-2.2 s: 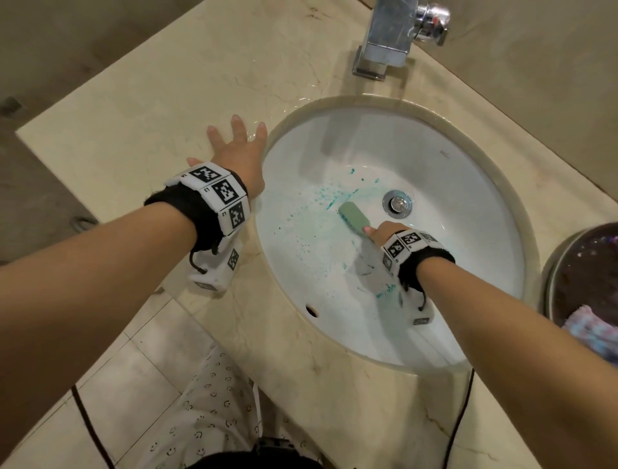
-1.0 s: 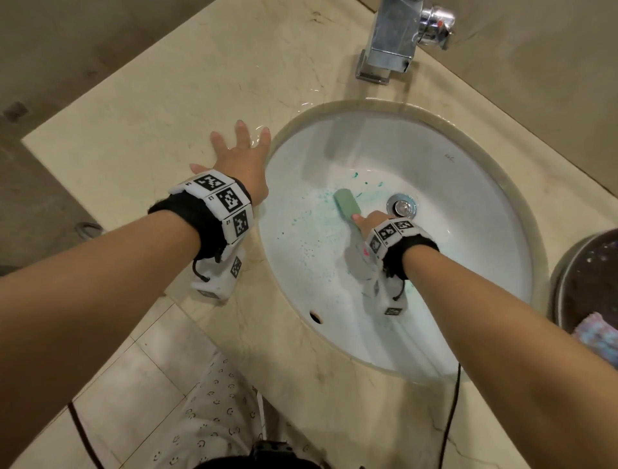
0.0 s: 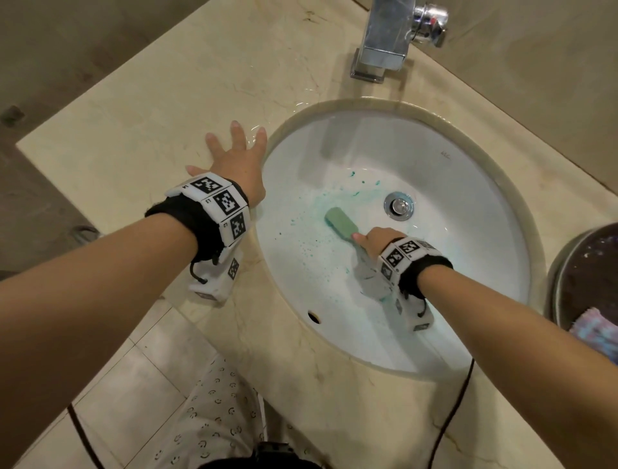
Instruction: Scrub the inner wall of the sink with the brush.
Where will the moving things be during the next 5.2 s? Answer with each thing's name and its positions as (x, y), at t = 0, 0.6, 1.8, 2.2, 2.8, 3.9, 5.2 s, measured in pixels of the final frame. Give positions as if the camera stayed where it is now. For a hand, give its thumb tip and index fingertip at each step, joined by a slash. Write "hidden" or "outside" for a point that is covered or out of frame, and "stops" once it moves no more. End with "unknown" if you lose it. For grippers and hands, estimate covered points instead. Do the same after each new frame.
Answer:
green scrub brush: (345, 226) (336, 223) (375, 202) (369, 213) (360, 209) (341, 193) (330, 219)
left hand: (248, 186)/(264, 131) (249, 186)/(263, 132) (246, 185)/(264, 131) (248, 187)/(264, 130) (268, 191)/(263, 130) (293, 208)/(259, 130) (287, 216)/(260, 130)
right hand: (354, 233)/(373, 252) (343, 231)/(360, 251) (383, 223)/(391, 212) (376, 222)/(389, 243) (368, 213)/(387, 235) (352, 206)/(367, 223) (339, 225)/(358, 244)

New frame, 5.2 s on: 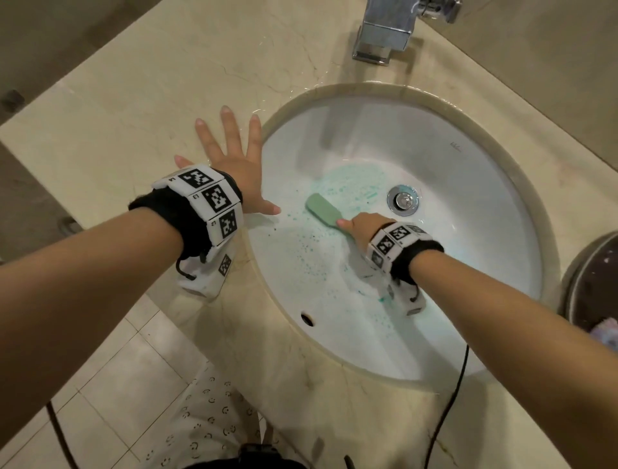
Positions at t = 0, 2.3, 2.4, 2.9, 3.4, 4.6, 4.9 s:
green scrub brush: (329, 214) (314, 194) (306, 207) (308, 259) (315, 272) (303, 242) (288, 229)
left hand: (281, 212)/(252, 117) (267, 199)/(253, 117) (265, 198)/(254, 118) (247, 190)/(255, 117) (244, 188)/(256, 115) (239, 186)/(255, 115) (239, 185)/(255, 115)
right hand: (338, 220)/(358, 241) (322, 204)/(332, 217) (311, 218)/(319, 234) (310, 255)/(335, 286) (315, 266)/(341, 296) (306, 239)/(333, 271) (290, 230)/(310, 264)

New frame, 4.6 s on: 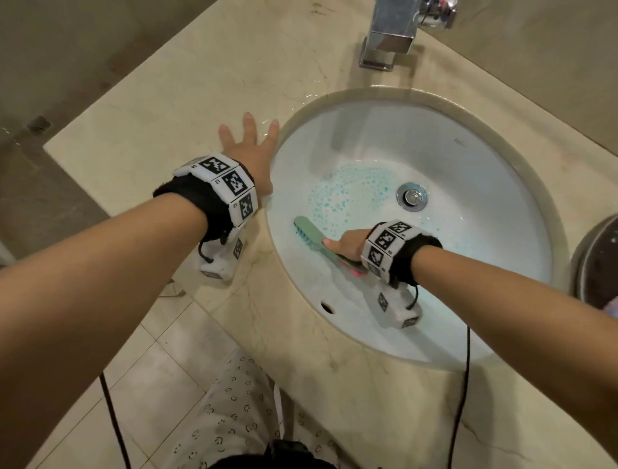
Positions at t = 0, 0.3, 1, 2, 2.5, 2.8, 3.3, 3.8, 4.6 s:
green scrub brush: (319, 238) (304, 226) (337, 267) (335, 228) (345, 213) (391, 175) (496, 95) (512, 158) (409, 267)
left hand: (260, 186)/(273, 120) (259, 185)/(273, 120) (256, 183)/(272, 120) (257, 184)/(274, 120) (266, 190)/(275, 124) (293, 160)/(271, 127) (504, 101)/(475, 136) (503, 156)/(505, 160) (407, 261)/(387, 263)
right hand: (321, 235)/(349, 264) (306, 227)/(327, 258) (341, 265)/(366, 281) (343, 235)/(367, 253) (354, 214)/(371, 230) (393, 185)/(395, 207) (490, 133)/(491, 140) (480, 254)/(501, 274) (487, 343)/(531, 375)

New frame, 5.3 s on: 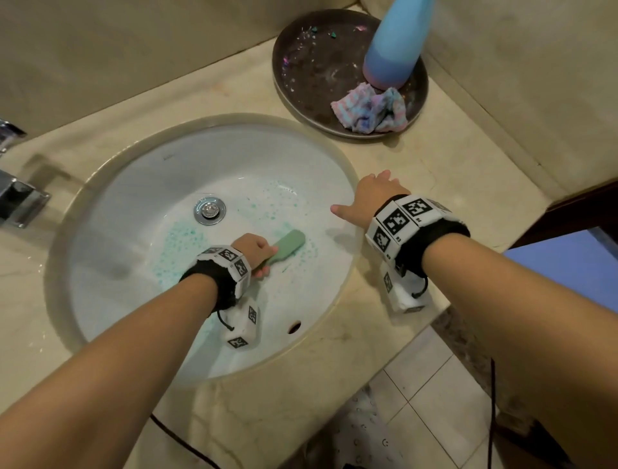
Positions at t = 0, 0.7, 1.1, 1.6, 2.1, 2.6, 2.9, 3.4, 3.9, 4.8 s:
green scrub brush: (284, 248) (292, 252) (282, 248) (289, 238) (274, 246) (262, 248) (271, 268) (263, 271) (253, 273) (232, 278)
left hand: (277, 247)/(269, 261) (288, 250)/(277, 266) (276, 247)/(267, 268) (282, 237)/(272, 257) (270, 243)/(257, 269) (257, 245)/(237, 268) (267, 260)/(246, 283) (259, 265)/(238, 289) (249, 264)/(224, 281) (223, 275)/(206, 288)

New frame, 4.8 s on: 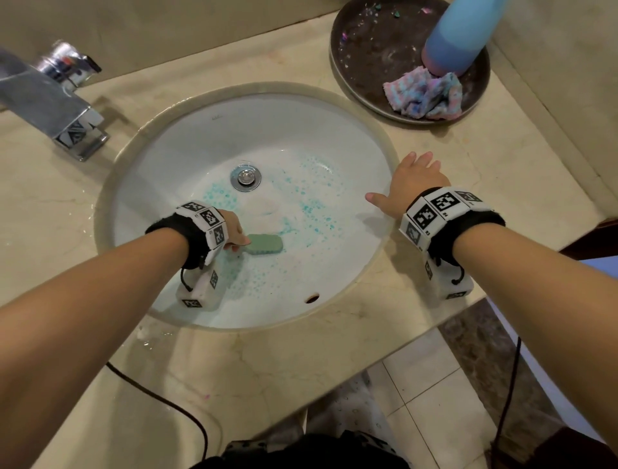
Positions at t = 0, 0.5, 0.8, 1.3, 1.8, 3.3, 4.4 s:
green scrub brush: (258, 244) (263, 241) (273, 241) (270, 248) (296, 225) (342, 216) (332, 215)
left hand: (250, 240)/(234, 248) (252, 243)/(228, 247) (259, 245)/(242, 246) (263, 250)/(234, 255) (280, 234)/(268, 236) (344, 217)/(336, 246) (331, 219)/(314, 235)

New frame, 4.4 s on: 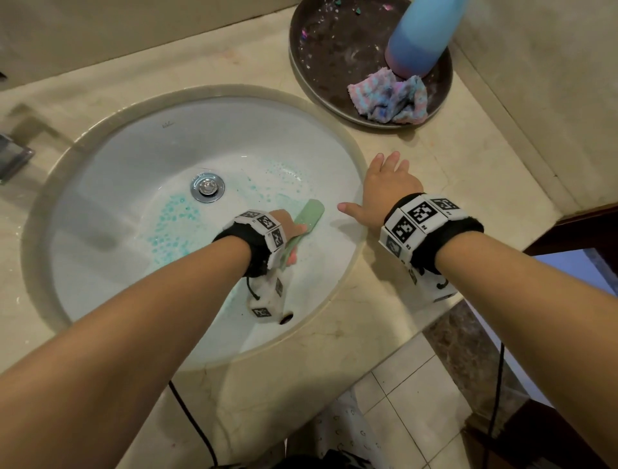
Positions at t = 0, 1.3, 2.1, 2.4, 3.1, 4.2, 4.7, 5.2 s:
green scrub brush: (303, 223) (177, 181) (243, 225) (211, 254) (231, 240) (246, 227) (235, 224) (221, 227)
left hand: (303, 228)/(285, 245) (188, 179)/(204, 190) (73, 268)/(79, 270) (67, 321)/(28, 323) (96, 363)/(13, 352) (90, 365)/(11, 351) (91, 367)/(15, 353) (85, 368)/(9, 353)
right hand: (340, 204)/(383, 154) (203, 215)/(209, 230) (259, 204)/(274, 205) (225, 234)/(244, 234) (253, 226)/(266, 218) (263, 212)/(283, 200) (263, 214)/(276, 203) (246, 220)/(260, 204)

